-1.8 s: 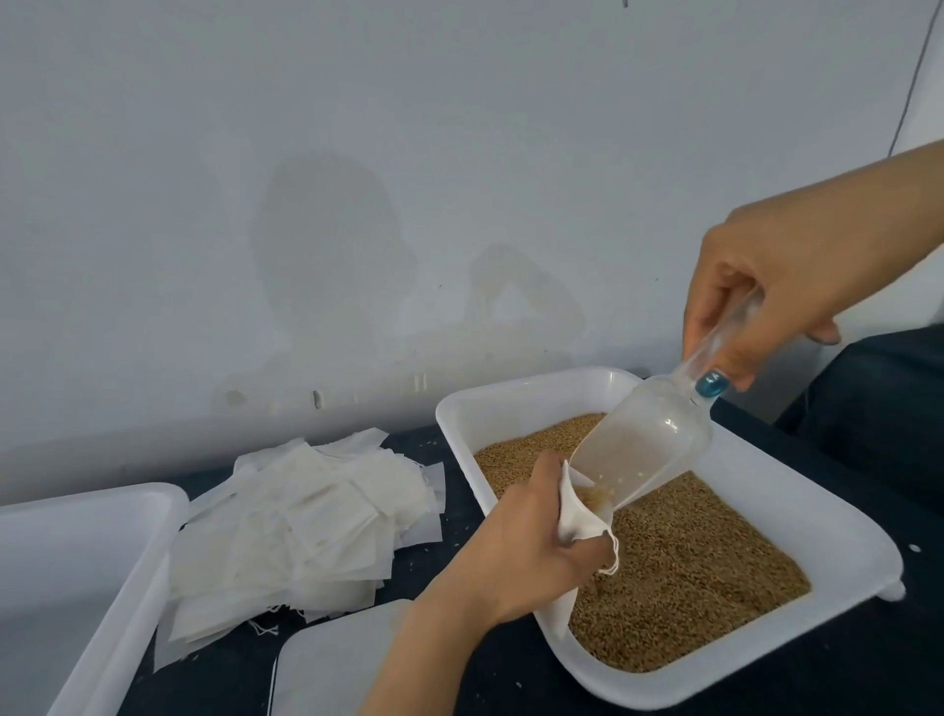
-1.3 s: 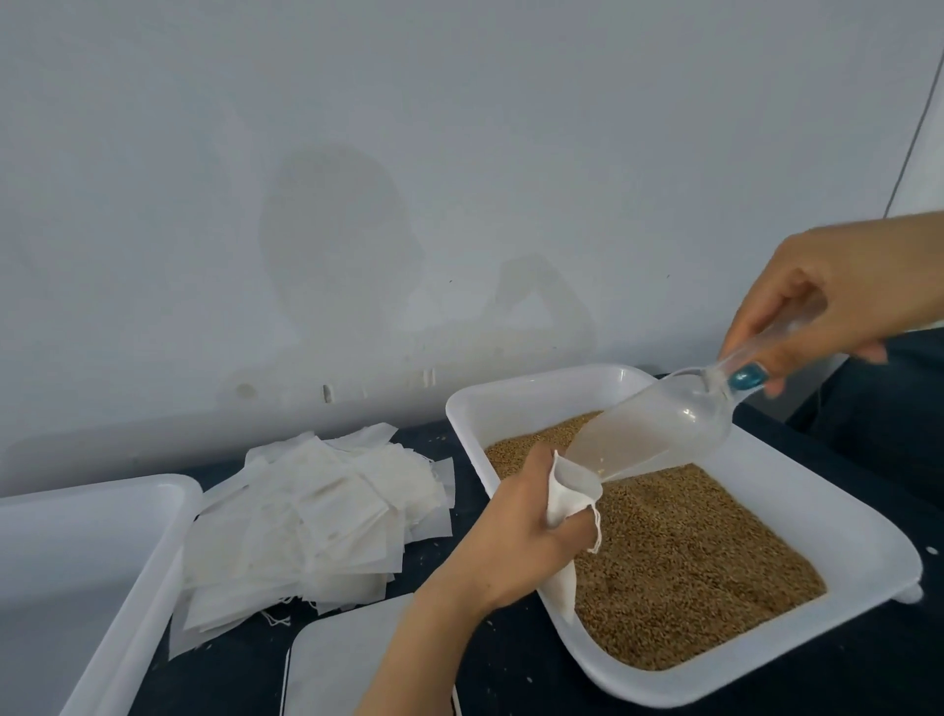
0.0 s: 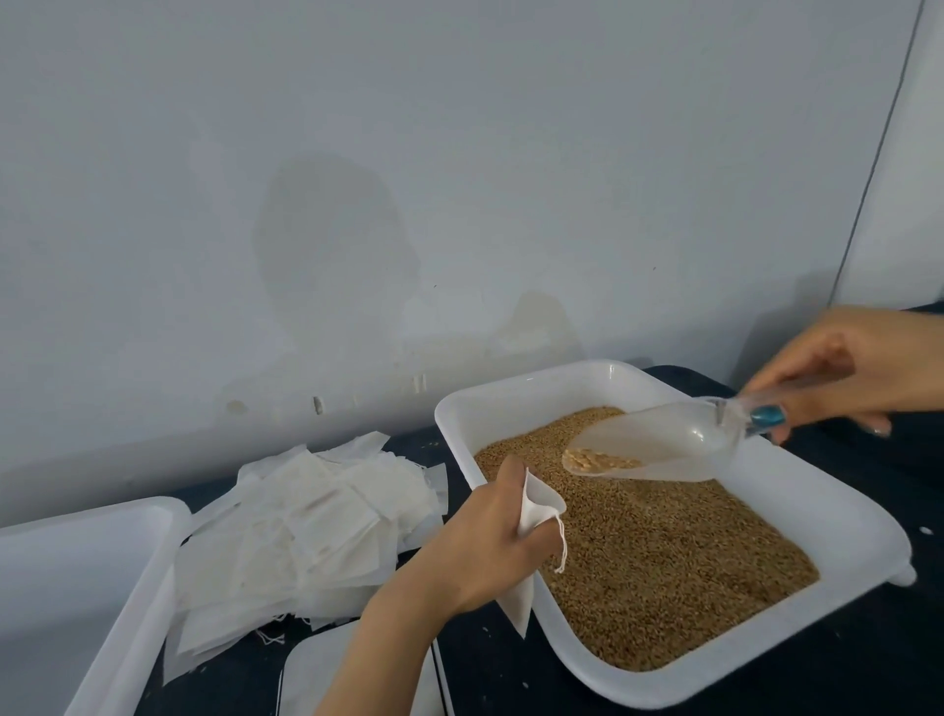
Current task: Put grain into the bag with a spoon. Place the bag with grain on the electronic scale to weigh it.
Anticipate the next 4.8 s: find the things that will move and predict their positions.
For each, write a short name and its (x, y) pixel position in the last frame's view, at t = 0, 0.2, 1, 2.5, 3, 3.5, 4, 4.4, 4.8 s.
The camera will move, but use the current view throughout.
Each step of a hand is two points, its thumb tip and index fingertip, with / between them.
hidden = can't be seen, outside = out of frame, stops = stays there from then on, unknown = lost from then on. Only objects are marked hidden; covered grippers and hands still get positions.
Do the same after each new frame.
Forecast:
clear plastic scoop: (681, 438) (657, 437) (634, 449) (636, 526) stops
small white drawstring bag: (531, 539) (534, 540) (530, 542) (369, 580) (370, 650) stops
left hand: (555, 518)/(542, 498) (563, 517)/(547, 500) (559, 520)/(546, 494) (406, 554)/(362, 555) (354, 658)/(346, 654) (354, 651)/(341, 648) (359, 653)/(344, 647) stops
right hand: (765, 398)/(718, 394) (719, 385)/(679, 393) (702, 404)/(663, 404) (356, 601)/(364, 570) (369, 648)/(381, 601) outside/(452, 678) outside/(450, 682) outside/(446, 697) outside/(442, 702)

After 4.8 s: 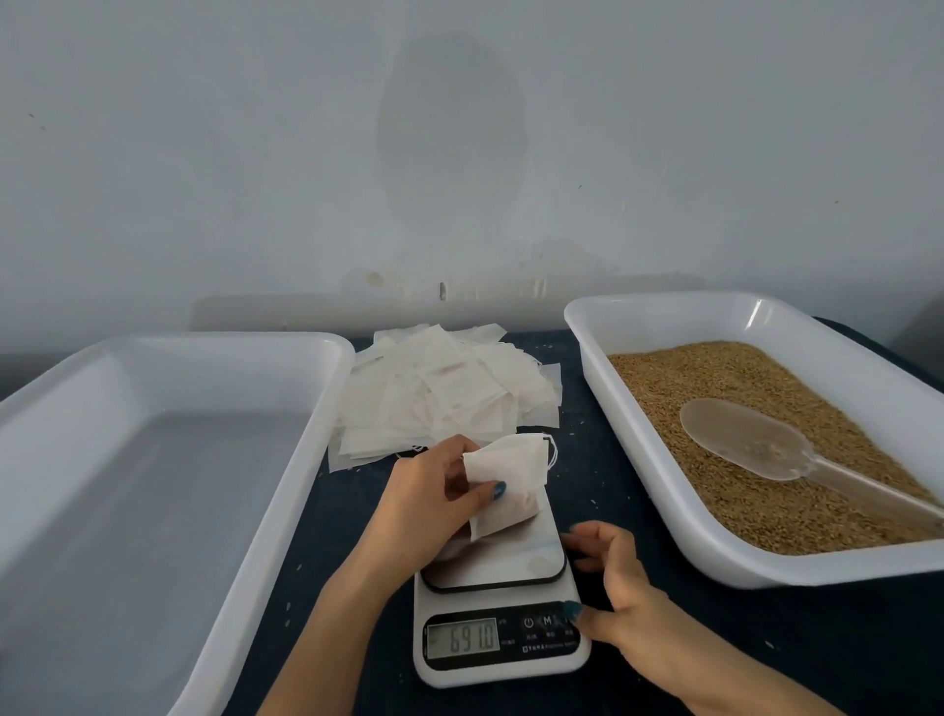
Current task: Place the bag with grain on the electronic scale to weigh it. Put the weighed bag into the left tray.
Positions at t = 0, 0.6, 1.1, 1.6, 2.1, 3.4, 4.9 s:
clear plastic scoop: (773, 447) (773, 447) (773, 447) (773, 447) (773, 447) (773, 447) (742, 420)
small white drawstring bag: (506, 483) (506, 483) (506, 483) (506, 485) (506, 484) (527, 465) (564, 435)
left hand: (497, 485)/(487, 475) (496, 485)/(485, 477) (495, 482)/(491, 473) (497, 484)/(496, 471) (506, 486)/(509, 477) (552, 481)/(539, 449) (592, 459)/(591, 417)
right hand: (545, 610)/(561, 537) (545, 613)/(560, 537) (548, 617)/(558, 541) (544, 612)/(558, 539) (589, 581)/(562, 534) (531, 433)/(529, 433) (755, 412)/(780, 421)

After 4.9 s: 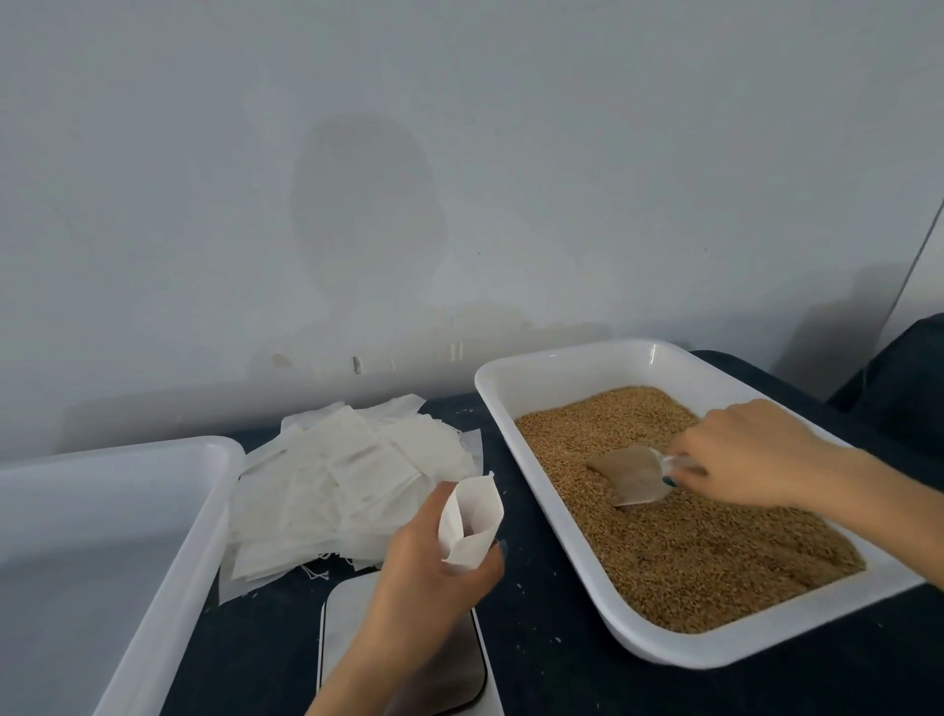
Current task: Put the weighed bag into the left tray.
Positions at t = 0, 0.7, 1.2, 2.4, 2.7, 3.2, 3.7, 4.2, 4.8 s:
clear plastic scoop: (649, 474) (689, 439) (620, 435) (675, 506) (662, 519) stops
small white drawstring bag: (469, 528) (516, 504) (512, 506) (396, 594) (387, 599) stops
left hand: (502, 549)/(493, 506) (540, 525)/(526, 491) (540, 528)/(528, 490) (407, 584)/(436, 573) (398, 586)/(400, 570) (388, 594)/(392, 576) (384, 593)/(388, 571) stops
right hand: (660, 464)/(684, 469) (762, 416)/(715, 438) (653, 382)/(659, 423) (722, 530)/(734, 528) (676, 513)/(653, 463) (424, 640)/(420, 569) (414, 601)/(404, 577) (408, 598)/(402, 574) (416, 678)/(419, 568)

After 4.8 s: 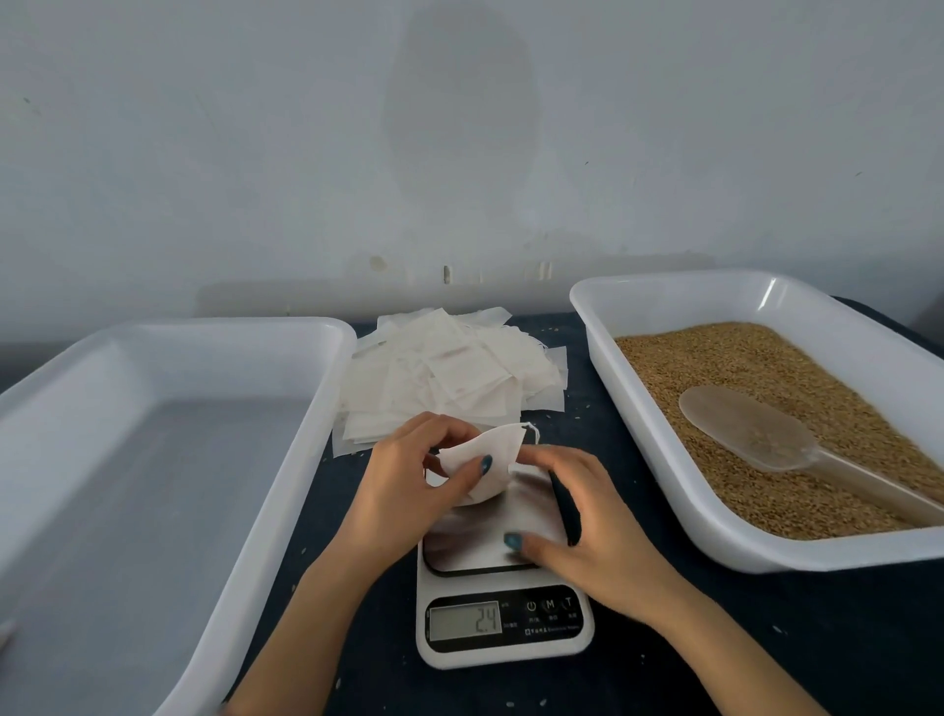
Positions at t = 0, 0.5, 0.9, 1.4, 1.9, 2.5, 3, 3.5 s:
left hand: (479, 462)/(485, 445) (481, 461)/(487, 446) (480, 462)/(487, 446) (483, 464)/(490, 448) (484, 464)/(491, 450) (485, 463)/(490, 450) (485, 464)/(490, 451) (488, 465)/(492, 467)
right hand: (507, 535)/(515, 449) (523, 595)/(549, 467) (522, 597)/(547, 470) (522, 598)/(545, 473) (524, 597)/(538, 476) (521, 594)/(542, 478) (537, 600)/(541, 478) (521, 553)/(540, 459)

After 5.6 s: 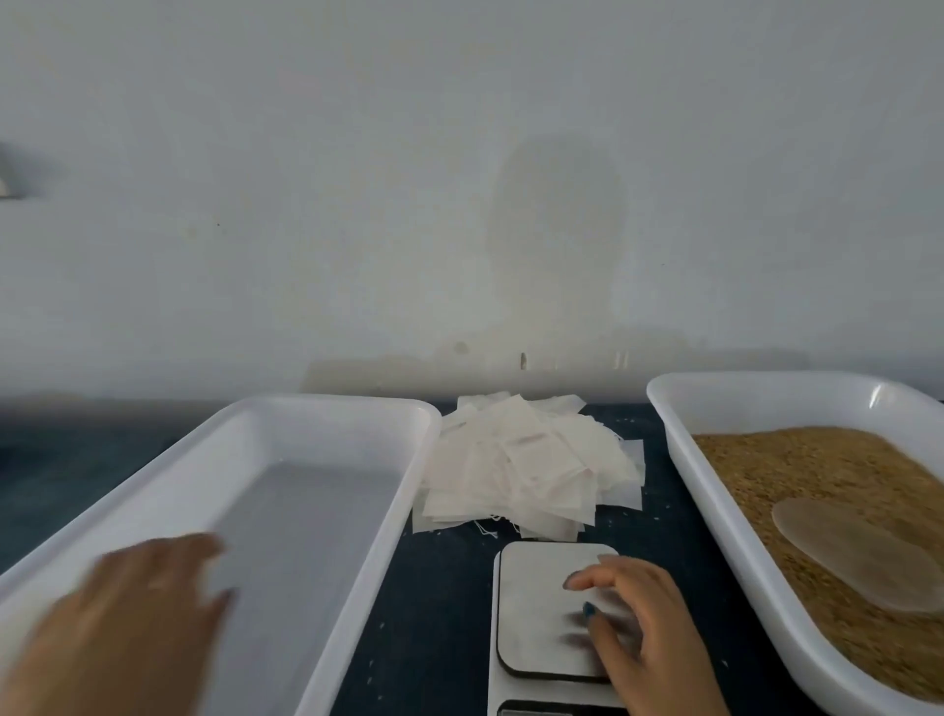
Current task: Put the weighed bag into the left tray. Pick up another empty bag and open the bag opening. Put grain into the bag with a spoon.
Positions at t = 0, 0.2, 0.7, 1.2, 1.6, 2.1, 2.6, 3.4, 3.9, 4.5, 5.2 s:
clear plastic scoop: (882, 565) (882, 565) (882, 565) (882, 565) (882, 565) (882, 565) (882, 565) (882, 565) (882, 565) (882, 565) (937, 549)
small white drawstring bag: (543, 461) (543, 461) (549, 456) (524, 437) (537, 438) (575, 482) (564, 486) (569, 504) (592, 508) (613, 505) (618, 518)
left hand: (251, 593)/(239, 571) (526, 548)/(541, 539) (549, 478)/(543, 445) (498, 426)/(507, 438) (501, 427)/(518, 435) (611, 561)/(592, 430) (589, 509)/(571, 459) (604, 527)/(578, 471) (623, 535)/(600, 488) (631, 523)/(615, 507) (633, 535)/(631, 516)
right hand: (580, 622)/(561, 604) (556, 543)/(543, 505) (569, 484)/(560, 450) (568, 466)/(578, 432) (576, 447)/(579, 428) (566, 479)/(579, 469) (586, 477)/(589, 470) (565, 500)/(551, 501) (625, 487)/(631, 497) (830, 504)/(803, 487) outside

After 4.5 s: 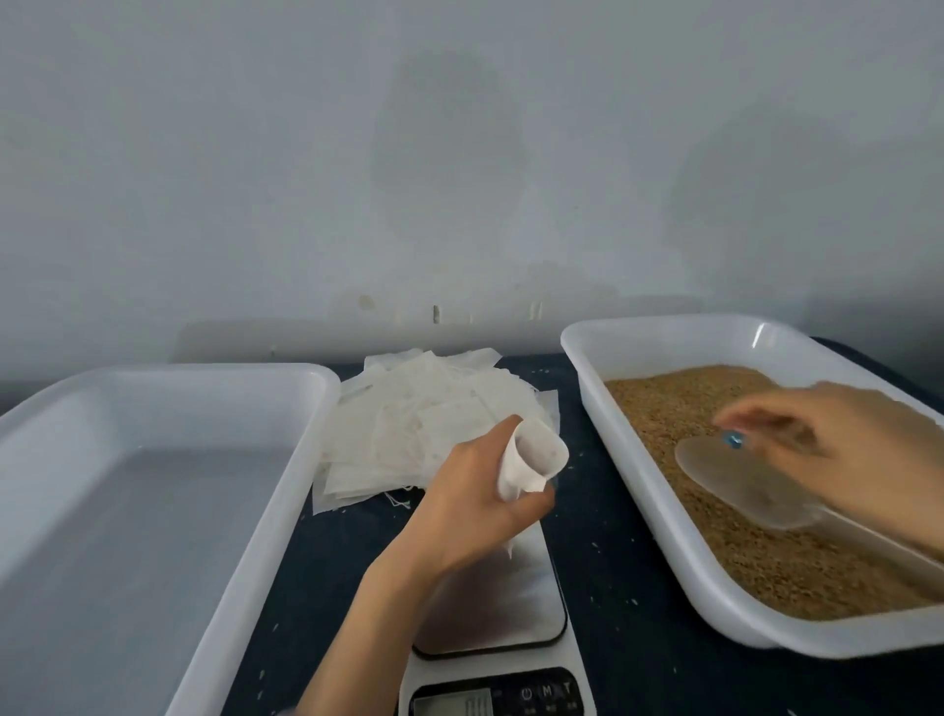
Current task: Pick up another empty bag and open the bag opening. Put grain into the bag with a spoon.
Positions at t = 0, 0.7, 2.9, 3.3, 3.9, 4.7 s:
clear plastic scoop: (774, 495) (819, 468) hidden hidden hidden (776, 492)
small white drawstring bag: (528, 465) (531, 479) hidden hidden hidden (569, 428)
right hand: (733, 443)/(709, 429) (891, 462)/(876, 448) unknown

